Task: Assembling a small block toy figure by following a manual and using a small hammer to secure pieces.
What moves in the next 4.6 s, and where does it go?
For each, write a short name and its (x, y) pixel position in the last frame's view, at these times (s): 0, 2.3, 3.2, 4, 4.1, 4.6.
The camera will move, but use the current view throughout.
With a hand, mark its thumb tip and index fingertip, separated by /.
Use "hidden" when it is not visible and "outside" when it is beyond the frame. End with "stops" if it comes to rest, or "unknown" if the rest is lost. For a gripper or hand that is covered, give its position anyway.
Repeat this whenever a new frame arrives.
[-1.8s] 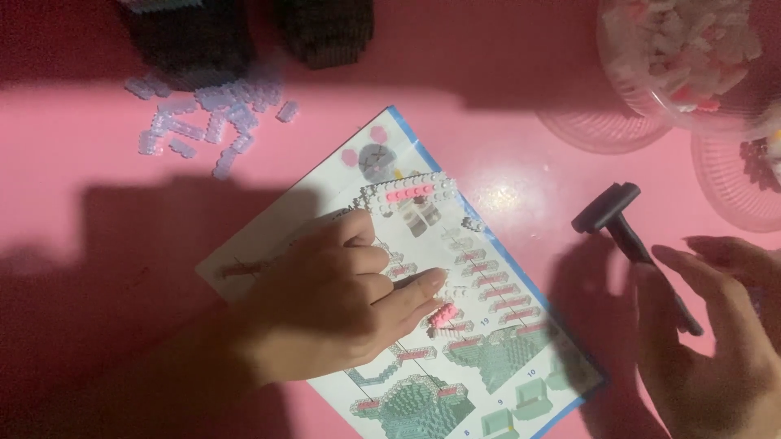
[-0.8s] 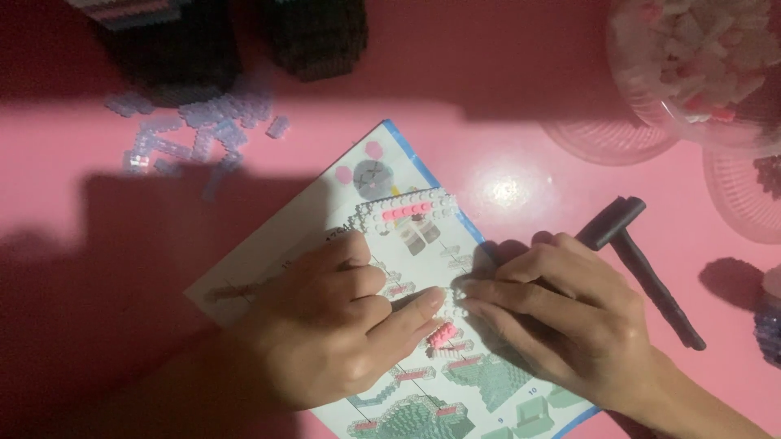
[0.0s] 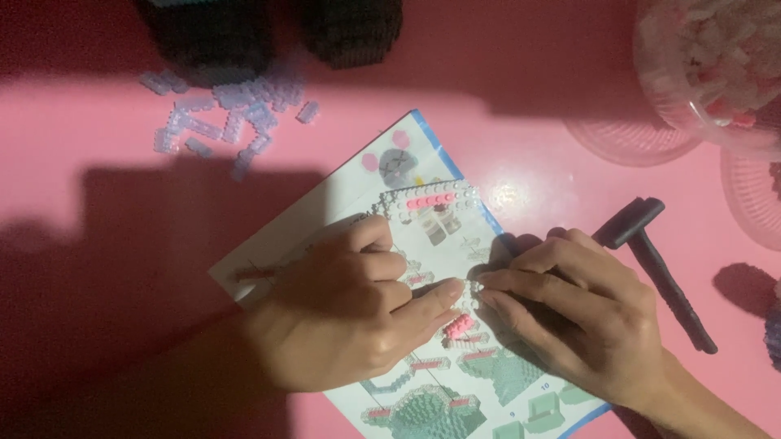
small black hammer: (653, 262) (662, 296) (631, 287) (638, 284) stops
narrow white brick: (451, 341) (451, 341) (451, 341) (455, 349) (453, 347) (520, 295)
small white brick assembly: (466, 299) (466, 297) (464, 276) stops
left hand: (455, 311)/(459, 284) (424, 292)/(458, 285) (441, 291)/(445, 263) (430, 288)/(453, 262) (431, 289)/(454, 261) (438, 295)/(452, 260)
right hand: (481, 300)/(485, 283) (707, 366)/(688, 345) (668, 311)/(669, 312) (456, 357)/(477, 349) (452, 364)/(471, 349) (511, 311)/(541, 304)

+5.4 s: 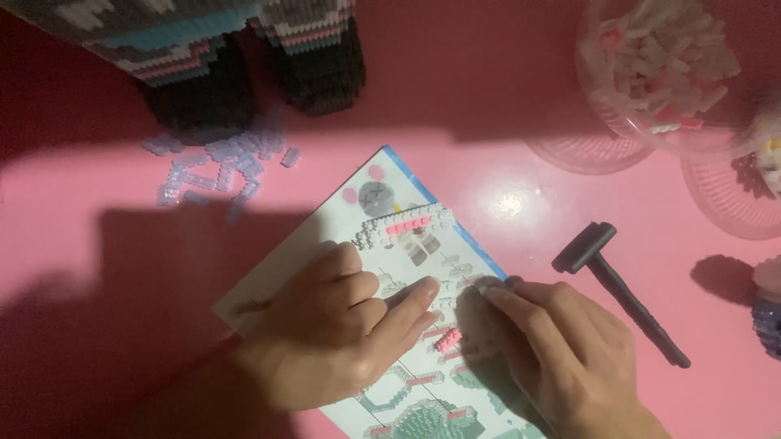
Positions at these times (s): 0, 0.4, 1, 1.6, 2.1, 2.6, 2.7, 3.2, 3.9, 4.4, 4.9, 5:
narrow white brick: (483, 289) (485, 292) (470, 289) (473, 303) (471, 298) (461, 304) (460, 304) (460, 303) (461, 304) (457, 305) stops
right hand: (468, 310)/(490, 293) (477, 321)/(505, 287) (496, 317)/(475, 274) (476, 319)/(478, 282) (474, 319)/(478, 284) (465, 321)/(464, 284) (464, 322)/(464, 284) (462, 320)/(463, 285) (463, 318)/(466, 288) (454, 311)/(473, 296) (568, 282)/(596, 279) (632, 309)/(625, 311)

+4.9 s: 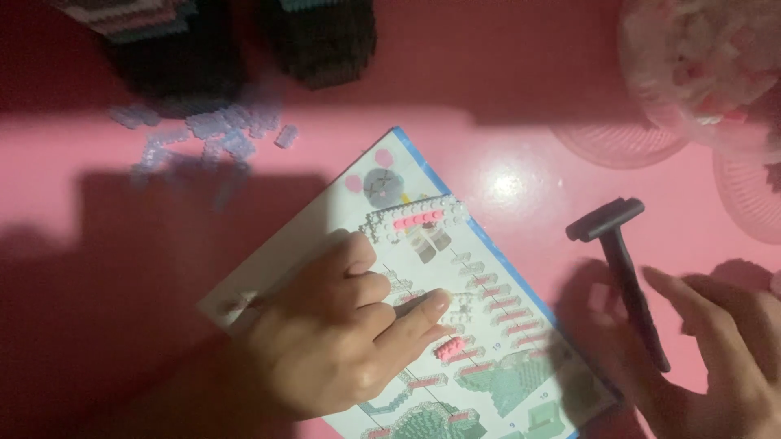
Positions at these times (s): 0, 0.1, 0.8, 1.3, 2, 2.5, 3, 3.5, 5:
small black hammer: (625, 271) (629, 278) (546, 364) (549, 365) (545, 364) (530, 358) (578, 350) (579, 250) (579, 250)
small white brick assembly: (456, 311) (461, 310) (463, 313) (460, 309) (461, 309) (456, 313) (455, 313) (461, 321) (465, 329)
left hand: (452, 324)/(448, 295) (447, 331)/(448, 297) (439, 312)/(446, 296) (438, 310)/(448, 291) (411, 305)/(444, 297) (424, 315)/(441, 296) (422, 315)/(444, 295) (459, 344)/(446, 306) (448, 345)/(452, 308)
right hand: (591, 288)/(624, 288) (655, 319)/(648, 321) (602, 415)/(567, 423) (590, 399)/(586, 426) (596, 393)/(584, 408) (588, 403)/(567, 422) (607, 379)/(613, 401) outside (749, 7)/outside

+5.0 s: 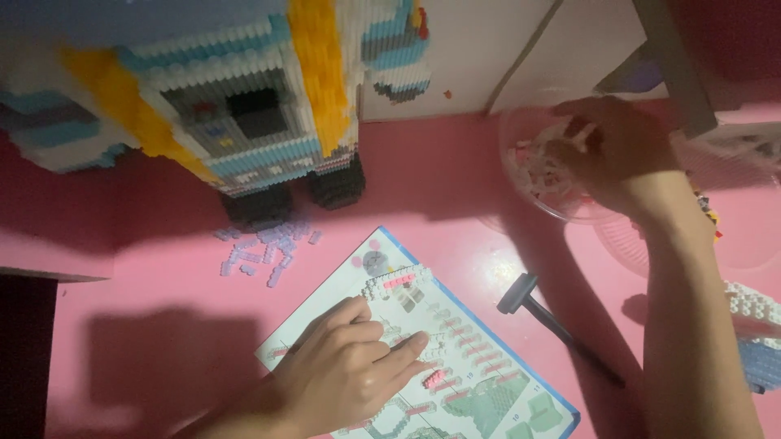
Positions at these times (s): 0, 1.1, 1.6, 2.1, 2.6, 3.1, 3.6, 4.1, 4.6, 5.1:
small black hammer: (553, 324) (553, 324) (553, 324) (553, 324) (553, 324) (553, 324) (553, 324) (553, 324) (553, 324) (529, 326)
small white brick: hidden (526, 258) (498, 305) (471, 349) (457, 342) (452, 339) (453, 340) (451, 339) stops
left hand: (425, 361)/(424, 333) (427, 357)/(423, 333) (425, 358)/(425, 332) (420, 347)/(422, 323) (422, 344)/(423, 323) (421, 344)/(422, 323) (418, 337)/(421, 322) (420, 339)/(422, 323) (416, 339)/(422, 325) (425, 367)/(414, 333)
right hand: (553, 145)/(547, 125) (526, 264)/(530, 268) (475, 321)/(498, 353) (475, 381)/(488, 329) (455, 346)/(459, 328) (449, 339)/(451, 325) (450, 346)/(453, 327) (448, 342)/(455, 328) (455, 353)/(453, 330) (569, 347)/(576, 343)

